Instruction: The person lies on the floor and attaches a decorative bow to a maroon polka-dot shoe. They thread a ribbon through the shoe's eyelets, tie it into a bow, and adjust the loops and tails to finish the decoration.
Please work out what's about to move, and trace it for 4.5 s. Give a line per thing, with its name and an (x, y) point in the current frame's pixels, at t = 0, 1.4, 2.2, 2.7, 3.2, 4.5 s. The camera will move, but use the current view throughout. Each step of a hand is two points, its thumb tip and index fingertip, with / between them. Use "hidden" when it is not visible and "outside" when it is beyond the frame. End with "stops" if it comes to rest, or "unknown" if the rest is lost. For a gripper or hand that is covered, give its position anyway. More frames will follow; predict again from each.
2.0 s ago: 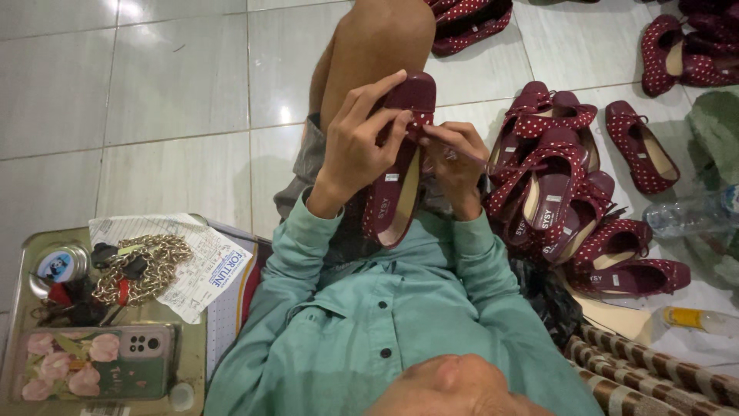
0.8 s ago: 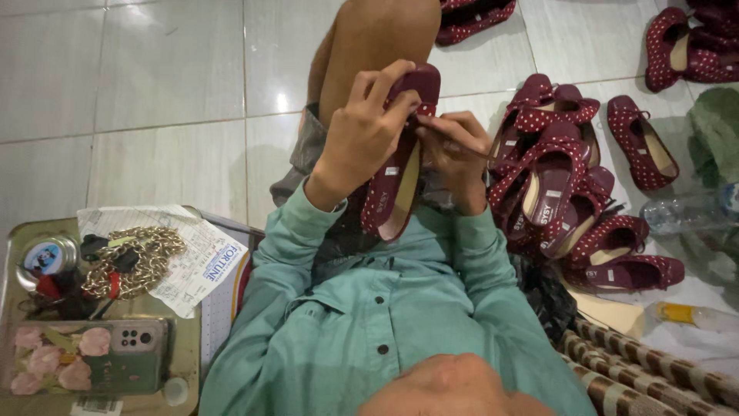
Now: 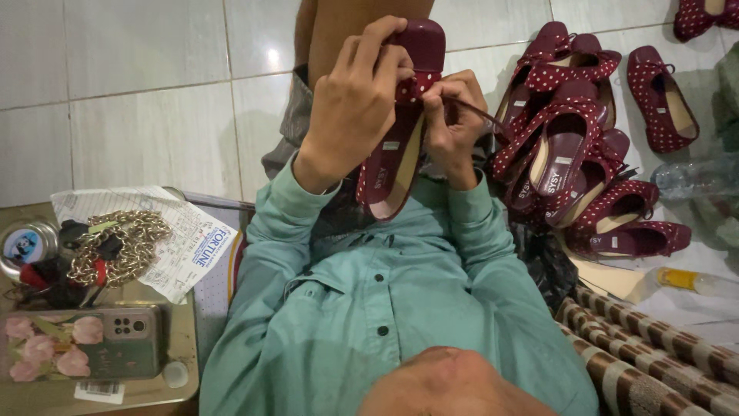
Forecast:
thin maroon ribbon: (465, 104) (448, 100) (443, 85) (432, 100) (411, 103) (405, 93)
left hand: (398, 72)/(397, 67) (389, 90)/(380, 83) (386, 90)/(377, 82) (388, 93)/(379, 83) (391, 100)/(384, 82) (387, 99)/(388, 82)
right hand: (426, 86)/(428, 92) (409, 94)/(412, 101) (495, 66)/(486, 50) (500, 73)/(483, 61) (431, 100)/(433, 84) (417, 97)/(421, 88)

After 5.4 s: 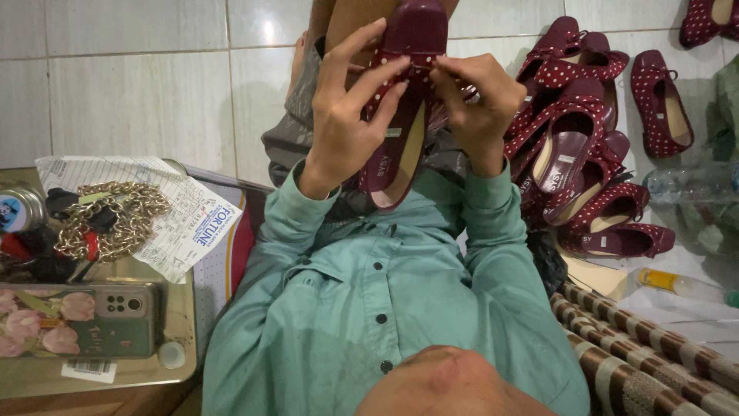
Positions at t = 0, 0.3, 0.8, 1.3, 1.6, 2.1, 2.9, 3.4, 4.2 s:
thin maroon ribbon: (421, 67) (416, 66) (414, 69) (414, 66) (412, 64) (414, 64) (397, 65) (400, 67) (406, 64)
left hand: (403, 82)/(405, 59) (393, 77)/(399, 60) (397, 72)/(401, 55) (394, 78)/(397, 61) (392, 78)/(395, 60) (383, 60)/(391, 41) (340, 92)/(334, 79) (361, 82)/(352, 66) (378, 112)/(362, 59)
right hand: (436, 66)/(441, 58) (424, 71)/(436, 61) (418, 69)/(430, 64) (413, 69)/(429, 60) (421, 72)/(430, 58) (444, 78)/(440, 58) (450, 73)/(444, 66) (442, 83)/(440, 75) (436, 72)/(450, 51)

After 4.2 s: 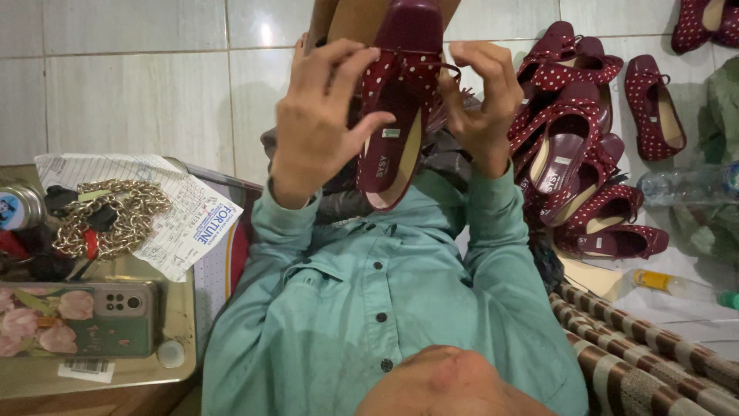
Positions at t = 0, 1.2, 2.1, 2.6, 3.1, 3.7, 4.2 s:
maroon polka-dot flat shoe: (398, 107) (391, 140) stops
thin maroon ribbon: (408, 64) (384, 99) (388, 104) stops
left hand: (380, 111)/(365, 59) (366, 125)/(352, 113) (341, 140)/(352, 123) (340, 168)/(364, 149) (365, 133)/(372, 128) (362, 138)/(371, 130) (354, 135)/(343, 126)
right hand: (437, 73)/(451, 52) (416, 104)/(422, 87) (408, 99)/(414, 85) (426, 98)/(423, 82) (420, 103)/(418, 90) (408, 95)/(411, 83) (409, 95)/(412, 85)

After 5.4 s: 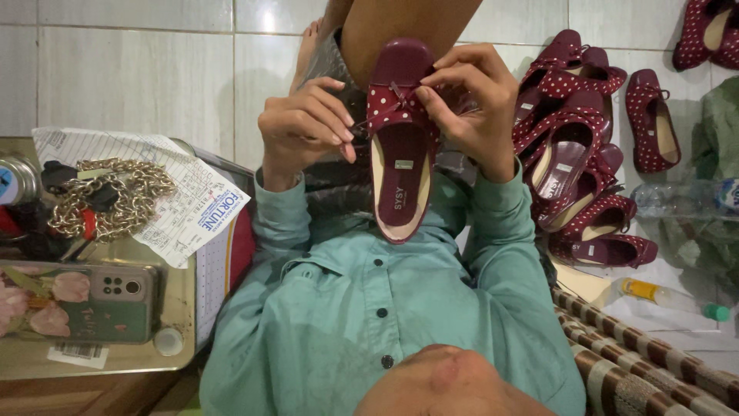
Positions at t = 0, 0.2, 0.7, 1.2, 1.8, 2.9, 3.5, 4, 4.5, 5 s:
left hand: (354, 147)/(333, 140) (358, 140)/(347, 133) (390, 125)/(380, 114) (397, 116)/(385, 106) (382, 112)/(384, 101) (398, 97)/(375, 58) (378, 98)/(371, 90) (379, 100)/(370, 99) stops
right hand: (422, 87)/(431, 80) (419, 83)/(429, 74) (421, 84)/(431, 76) (418, 85)/(429, 77) (418, 94)/(428, 85) (435, 83)/(437, 72) (412, 105)/(419, 85) (411, 99)/(418, 87) (414, 98)/(420, 89) (416, 89)/(424, 85)

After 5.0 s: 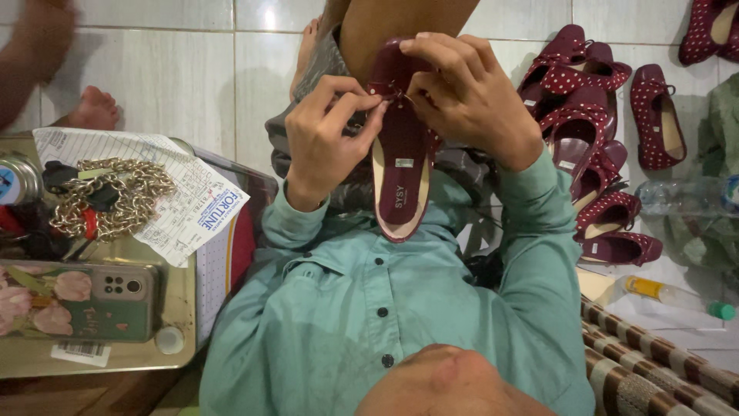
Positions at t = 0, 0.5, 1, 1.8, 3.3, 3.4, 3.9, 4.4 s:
thin maroon ribbon: (397, 96) (403, 96) (402, 94) (398, 96) (411, 93) (413, 94) (411, 99) (410, 100)
left hand: (383, 103)/(374, 101) (388, 107)/(382, 95) (385, 99)/(381, 93) (371, 99)/(362, 93) (381, 94)/(388, 84) (382, 94)/(390, 84) (386, 95)/(396, 77) (400, 94)/(397, 71)
right hand: (417, 89)/(425, 86) (429, 86)/(439, 77) (433, 108)/(443, 96) (413, 114)/(423, 101) (409, 111)/(421, 101) (407, 116)/(420, 100) (420, 119)/(425, 102) (416, 119)/(426, 106)

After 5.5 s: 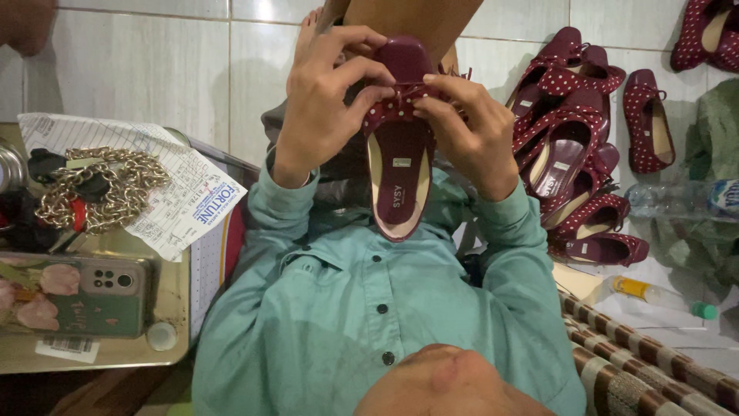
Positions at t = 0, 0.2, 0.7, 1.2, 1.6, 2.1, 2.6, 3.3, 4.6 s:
right hand: (418, 106)/(423, 101) (421, 106)/(425, 101) (411, 111)/(421, 103) (413, 121)/(427, 106) (414, 117)/(429, 105) (419, 109)/(433, 109) (426, 109)/(434, 108) (420, 110)/(416, 99) (413, 98)/(422, 93)

